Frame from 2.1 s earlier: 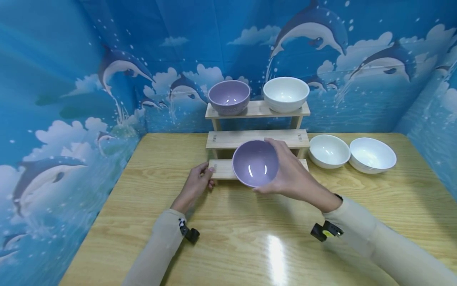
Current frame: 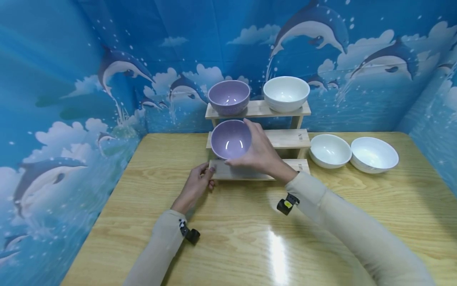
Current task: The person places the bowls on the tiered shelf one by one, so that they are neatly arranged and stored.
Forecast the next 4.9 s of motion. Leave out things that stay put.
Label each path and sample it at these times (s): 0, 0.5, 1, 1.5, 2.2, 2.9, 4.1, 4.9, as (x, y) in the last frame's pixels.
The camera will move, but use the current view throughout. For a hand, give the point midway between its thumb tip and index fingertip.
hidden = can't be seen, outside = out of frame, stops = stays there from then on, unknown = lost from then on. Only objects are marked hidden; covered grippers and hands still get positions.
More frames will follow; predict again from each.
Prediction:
right hand: (235, 140) (231, 136) (228, 133) (228, 132) (230, 132) (243, 138) (297, 150) (340, 151)

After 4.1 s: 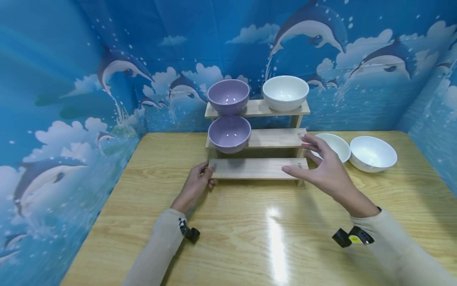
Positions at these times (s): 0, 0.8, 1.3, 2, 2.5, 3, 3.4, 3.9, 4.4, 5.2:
right hand: (296, 149) (339, 150) (358, 151) (376, 152) (382, 152) (382, 152) (375, 155) (370, 152) (372, 152) (379, 150)

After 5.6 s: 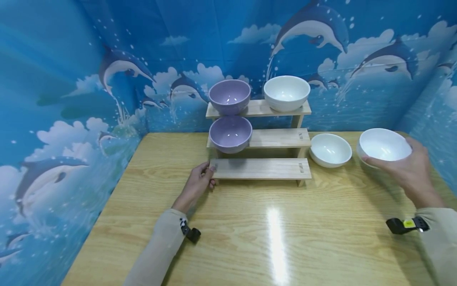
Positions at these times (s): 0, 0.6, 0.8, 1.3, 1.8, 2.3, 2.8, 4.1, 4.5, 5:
bright white bowl: (384, 148) (374, 142) (369, 140) (354, 139) (341, 140) (328, 141) (315, 142) (291, 138) (288, 135) (287, 133)
right hand: (383, 146) (377, 142) (372, 140) (356, 139) (344, 139) (330, 141) (317, 141) (293, 136) (289, 134) (286, 131)

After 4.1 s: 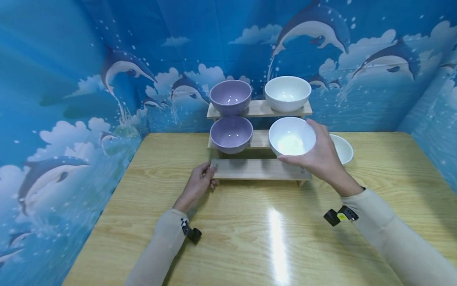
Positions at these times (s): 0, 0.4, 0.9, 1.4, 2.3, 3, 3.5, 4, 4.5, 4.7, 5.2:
right hand: (294, 137) (290, 134) (287, 131) (286, 129) (286, 129) (304, 131) (322, 135) (337, 141) (341, 145) (342, 148) (332, 155)

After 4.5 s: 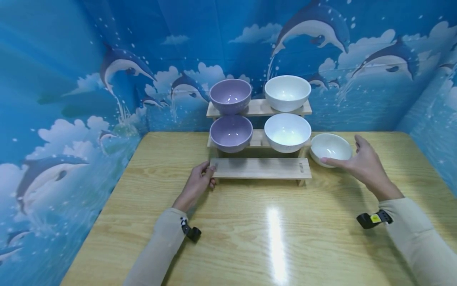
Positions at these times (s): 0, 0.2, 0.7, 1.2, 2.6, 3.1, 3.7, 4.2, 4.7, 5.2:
off-white bowl: (331, 150) (331, 150) (331, 150) (330, 149) (333, 151) (341, 152) (343, 151) (345, 153) (340, 161) (326, 168)
right hand: (341, 145) (341, 147) (331, 154) (329, 152) (338, 151) (344, 152) (346, 153) (347, 156) (349, 164) (333, 174)

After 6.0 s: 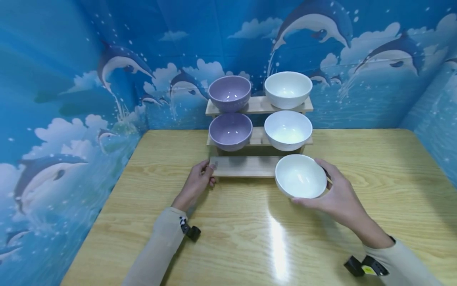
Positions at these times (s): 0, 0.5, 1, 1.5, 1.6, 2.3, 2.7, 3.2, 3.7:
off-white bowl: (301, 177) (287, 175) (275, 174) (267, 172) (265, 171) (262, 168) stops
right hand: (305, 178) (289, 176) (278, 176) (270, 174) (268, 173) (266, 170) stops

